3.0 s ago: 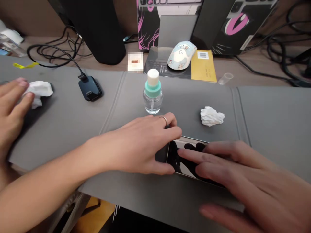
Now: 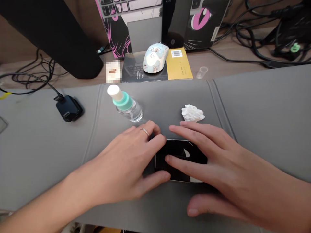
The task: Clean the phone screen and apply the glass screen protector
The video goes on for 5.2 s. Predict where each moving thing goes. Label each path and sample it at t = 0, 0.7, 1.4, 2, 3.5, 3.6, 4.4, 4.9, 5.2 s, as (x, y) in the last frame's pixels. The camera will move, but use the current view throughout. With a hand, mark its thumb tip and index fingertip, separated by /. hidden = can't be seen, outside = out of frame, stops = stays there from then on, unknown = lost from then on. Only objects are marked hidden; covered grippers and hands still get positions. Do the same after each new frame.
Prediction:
right hand: (182, 200)/(169, 159) (176, 200)/(162, 158) (190, 164)/(173, 159) (210, 164)/(189, 165) (260, 169)/(268, 189) (258, 167)/(268, 188) (235, 167)/(239, 182) (199, 172)/(195, 177) (172, 167)/(182, 178)

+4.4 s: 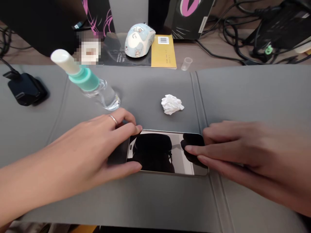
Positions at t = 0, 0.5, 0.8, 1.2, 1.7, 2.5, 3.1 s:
left hand: (137, 158)/(140, 137) (138, 158)/(135, 136) (138, 159)/(133, 137) (138, 158)/(132, 136) (139, 158)/(133, 138) stops
right hand: (202, 154)/(205, 169) (167, 159)/(166, 165) (142, 155)/(153, 166) (136, 158)/(141, 161) (139, 157)/(143, 161) (141, 152)/(143, 155) (143, 145)/(149, 155)

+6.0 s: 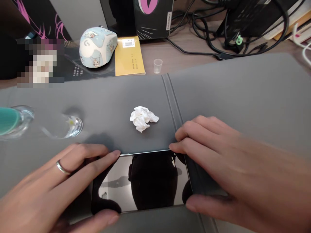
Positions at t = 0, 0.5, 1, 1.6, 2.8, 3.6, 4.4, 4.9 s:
small crumpled white wipe: (143, 118) (143, 118) (143, 118) (143, 118) (141, 177) (99, 179) (131, 196) (113, 202)
right hand: (182, 189)/(178, 158) (182, 188)/(178, 160) (173, 193)/(174, 160) (168, 193)/(170, 162) (153, 188)/(137, 197) (105, 189)/(108, 206) (144, 214)/(123, 226) (104, 230)/(111, 223)

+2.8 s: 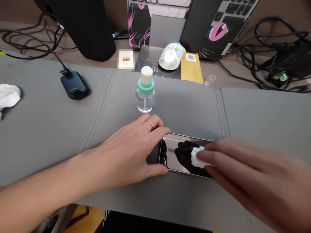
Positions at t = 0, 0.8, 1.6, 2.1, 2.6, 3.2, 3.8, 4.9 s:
small crumpled white wipe: (198, 157) (162, 150) (186, 168) (178, 166) (178, 167) (201, 166) (194, 163) (208, 160)
left hand: (162, 163)/(167, 139) (166, 163)/(165, 144) (163, 167)/(167, 139) (154, 164)/(169, 138) (154, 161)/(169, 136) (163, 164)/(166, 137) (162, 164)/(170, 138) (162, 166)/(167, 138)
right hand: (219, 161)/(203, 165) (182, 153)/(175, 167) (210, 176)/(187, 182) (193, 172)/(178, 178) (195, 173)/(177, 177) (223, 172)/(204, 177) (220, 164)/(207, 176) (222, 164)/(218, 175)

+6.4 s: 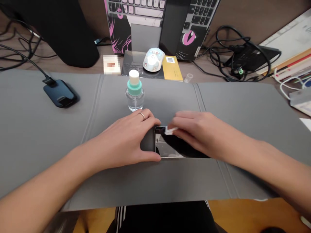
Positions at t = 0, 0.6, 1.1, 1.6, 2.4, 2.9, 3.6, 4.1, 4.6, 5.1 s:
small crumpled white wipe: (170, 131) (159, 133) (156, 132) (158, 143) (213, 143) (210, 143) (199, 130) (202, 133) (207, 137) (198, 132)
left hand: (160, 155)/(158, 129) (161, 155)/(151, 134) (161, 155)/(149, 136) (160, 155)/(154, 133) stops
right hand: (172, 128)/(173, 135) (164, 129)/(163, 135) (165, 133)/(168, 141) (164, 138)/(163, 147) (216, 140)/(214, 150) (219, 143)/(213, 152) (213, 136)/(211, 143) (208, 134)/(211, 144) (211, 135)/(216, 147) (204, 132)/(213, 142)

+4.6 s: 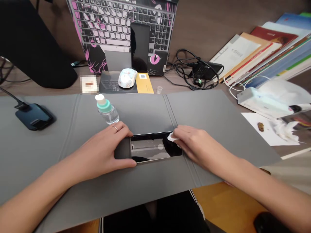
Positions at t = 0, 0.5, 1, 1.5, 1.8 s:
small crumpled white wipe: (172, 137) (164, 135) (198, 143) (169, 129) (170, 116)
left hand: (136, 159)/(131, 141) (136, 159)/(130, 142) (136, 159)/(129, 142) (137, 160)/(137, 136) (170, 160)/(163, 135)
right hand: (175, 136)/(178, 144) (168, 133)/(174, 141) (195, 141)/(198, 147) (172, 129)/(173, 135) (169, 116)/(168, 118)

